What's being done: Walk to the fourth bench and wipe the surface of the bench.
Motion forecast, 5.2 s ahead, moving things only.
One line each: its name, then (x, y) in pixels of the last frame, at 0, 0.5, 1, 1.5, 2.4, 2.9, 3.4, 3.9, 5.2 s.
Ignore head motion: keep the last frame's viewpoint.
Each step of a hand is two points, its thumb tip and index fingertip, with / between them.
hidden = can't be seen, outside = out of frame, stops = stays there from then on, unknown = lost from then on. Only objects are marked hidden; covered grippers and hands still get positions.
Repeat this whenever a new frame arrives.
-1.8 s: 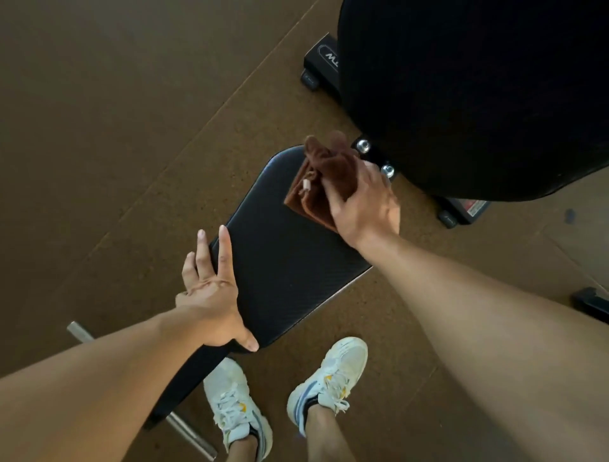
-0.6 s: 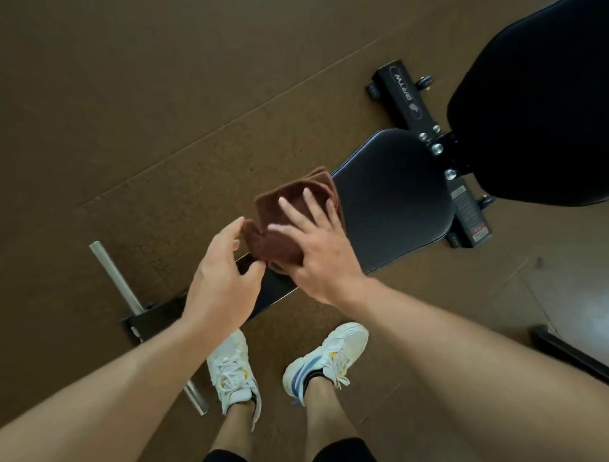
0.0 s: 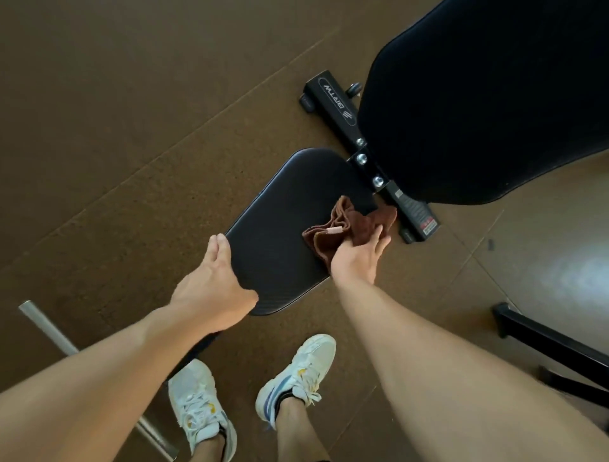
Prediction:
brown towel: (348, 229) (368, 308) hidden outside (540, 5) (413, 83) (390, 155) outside (607, 58)
left hand: (252, 283)/(222, 228) (350, 233)/(343, 222) unknown
right hand: (352, 240)/(383, 225) (364, 290)/(358, 279) unknown

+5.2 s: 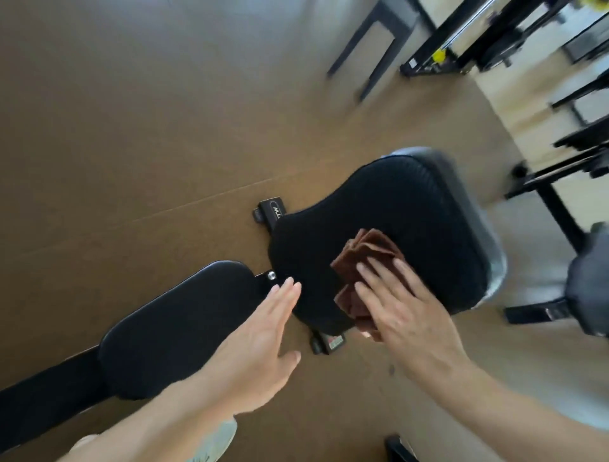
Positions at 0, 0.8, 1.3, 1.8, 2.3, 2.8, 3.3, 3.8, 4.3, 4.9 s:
brown towel: (364, 271) (322, 311) (460, 245) (303, 221) (317, 300) (445, 260) (303, 222) (324, 347) outside hidden
left hand: (304, 340)/(305, 270) (287, 344)/(291, 292) (391, 298)/(410, 233) (290, 293)/(286, 237) (284, 328)/(280, 272) (306, 314)/(303, 257) (261, 328)/(261, 276) (236, 388)/(252, 353) outside unknown
right hand: (374, 309)/(368, 279) (331, 342)/(314, 317) (424, 288)/(457, 218) (302, 207)/(311, 209) (322, 331)/(316, 307) (425, 270)/(466, 241) (290, 237)/(288, 225) (329, 376)/(327, 374) outside unknown

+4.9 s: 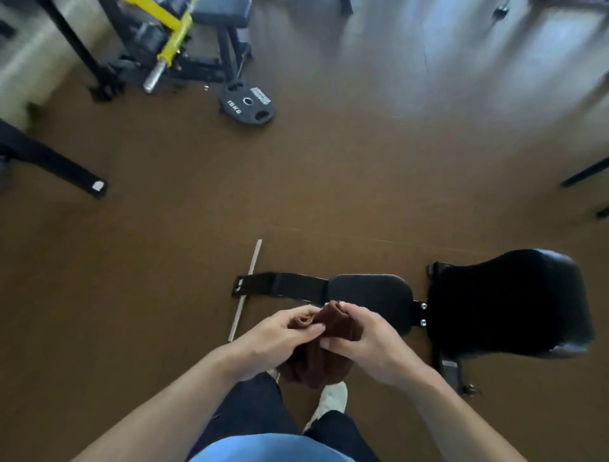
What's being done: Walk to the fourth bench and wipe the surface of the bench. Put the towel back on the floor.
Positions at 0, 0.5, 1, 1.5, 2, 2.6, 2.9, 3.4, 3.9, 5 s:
brown towel: (319, 348) outside outside outside outside hidden hidden hidden hidden hidden
left hand: (323, 323)/(337, 322) outside/(53, 460) outside outside outside unknown
right hand: (319, 340)/(320, 309) (151, 454)/(137, 449) outside outside unknown

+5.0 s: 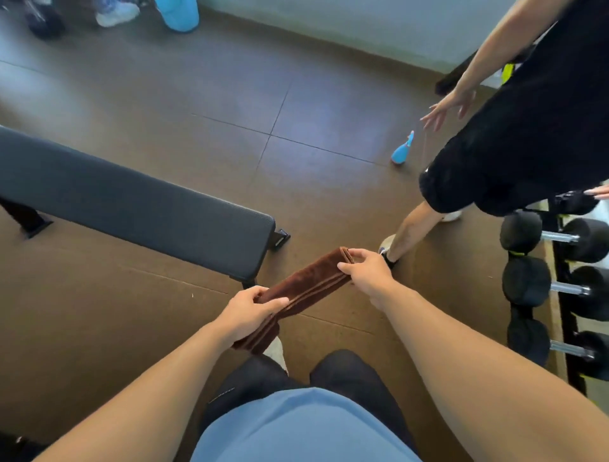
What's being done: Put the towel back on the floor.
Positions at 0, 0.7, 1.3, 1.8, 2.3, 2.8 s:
brown towel: (297, 293) (388, 197) (365, 111) (385, 73) (435, 76) (420, 128)
left hand: (289, 297)/(277, 295) (377, 195)/(359, 203) (345, 113)/(346, 111) (362, 71)/(364, 69) (415, 64)/(418, 63) (403, 118)/(405, 120)
right hand: (336, 263)/(343, 252) (434, 183)/(439, 177) (395, 111)/(396, 110) (417, 75)/(418, 80) (456, 90)/(457, 95) (437, 137)/(437, 139)

